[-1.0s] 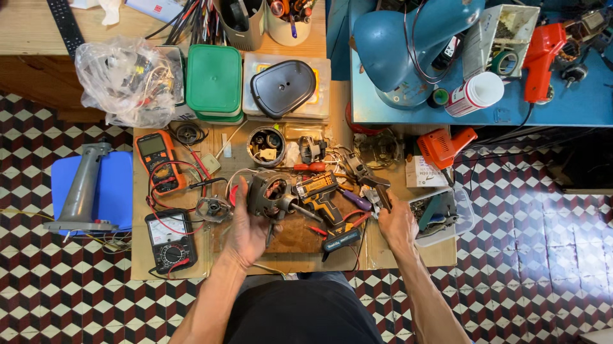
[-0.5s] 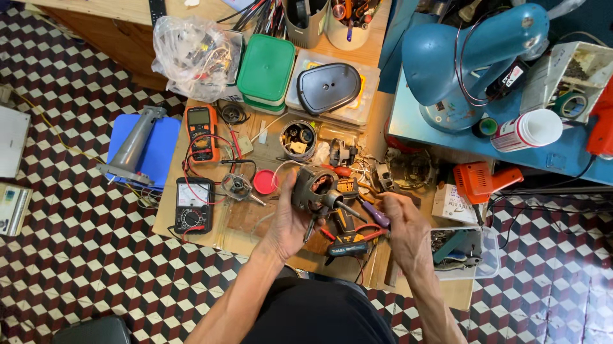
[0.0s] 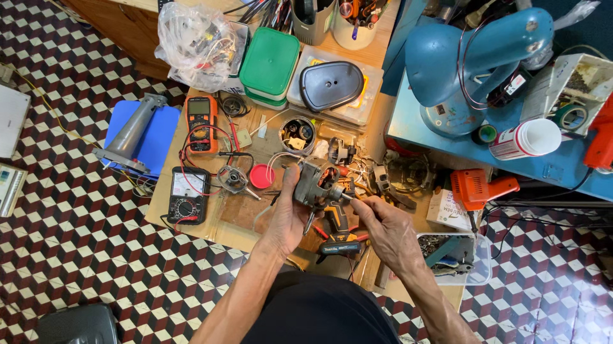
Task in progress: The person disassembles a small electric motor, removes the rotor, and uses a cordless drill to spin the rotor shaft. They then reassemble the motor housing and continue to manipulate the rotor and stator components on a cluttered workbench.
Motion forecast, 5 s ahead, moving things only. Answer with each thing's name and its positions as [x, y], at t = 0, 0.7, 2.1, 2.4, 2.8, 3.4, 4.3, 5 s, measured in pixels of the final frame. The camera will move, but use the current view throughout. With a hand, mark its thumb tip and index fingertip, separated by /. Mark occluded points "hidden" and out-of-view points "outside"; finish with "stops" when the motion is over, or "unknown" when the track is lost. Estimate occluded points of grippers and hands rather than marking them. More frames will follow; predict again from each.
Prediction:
small electric motor with shaft: [317, 186] [312, 185] [304, 187] [305, 185] [302, 183] [300, 184] [275, 225] [274, 224]
left hand: [291, 168]/[322, 175] [285, 171]/[314, 175] [282, 172]/[312, 173] [281, 170]/[314, 171] [278, 168]/[309, 167] [273, 168]/[307, 166] [262, 223]/[276, 224] [276, 231]/[259, 216]
right hand: [357, 206]/[356, 210] [357, 206]/[361, 204] [354, 200]/[347, 223] [346, 213]/[351, 208] [354, 202]/[355, 210] [362, 199]/[356, 223] [308, 217]/[307, 214] [299, 233]/[298, 228]

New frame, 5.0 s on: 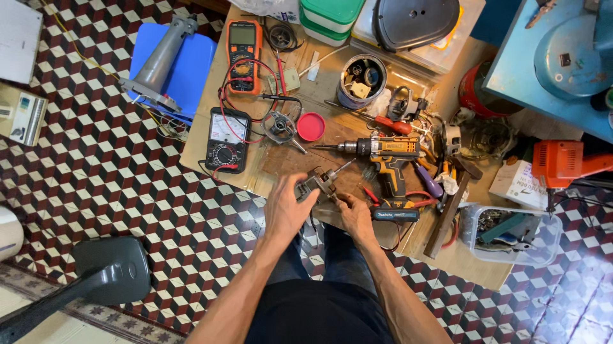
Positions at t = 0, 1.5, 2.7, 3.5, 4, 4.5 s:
small electric motor with shaft: [314, 186] [323, 188] [351, 165] [343, 161] [342, 172] [340, 172]
left hand: [320, 197]/[301, 176] [325, 208]/[309, 166] [353, 193]/[341, 140] [345, 185]/[336, 144] [321, 194]/[363, 147] [317, 187]/[364, 150]
right hand: [338, 199]/[336, 193] [344, 165]/[343, 173] [381, 138]/[381, 149] [374, 137]/[381, 147] [384, 198]/[391, 197] [387, 202]/[372, 238]

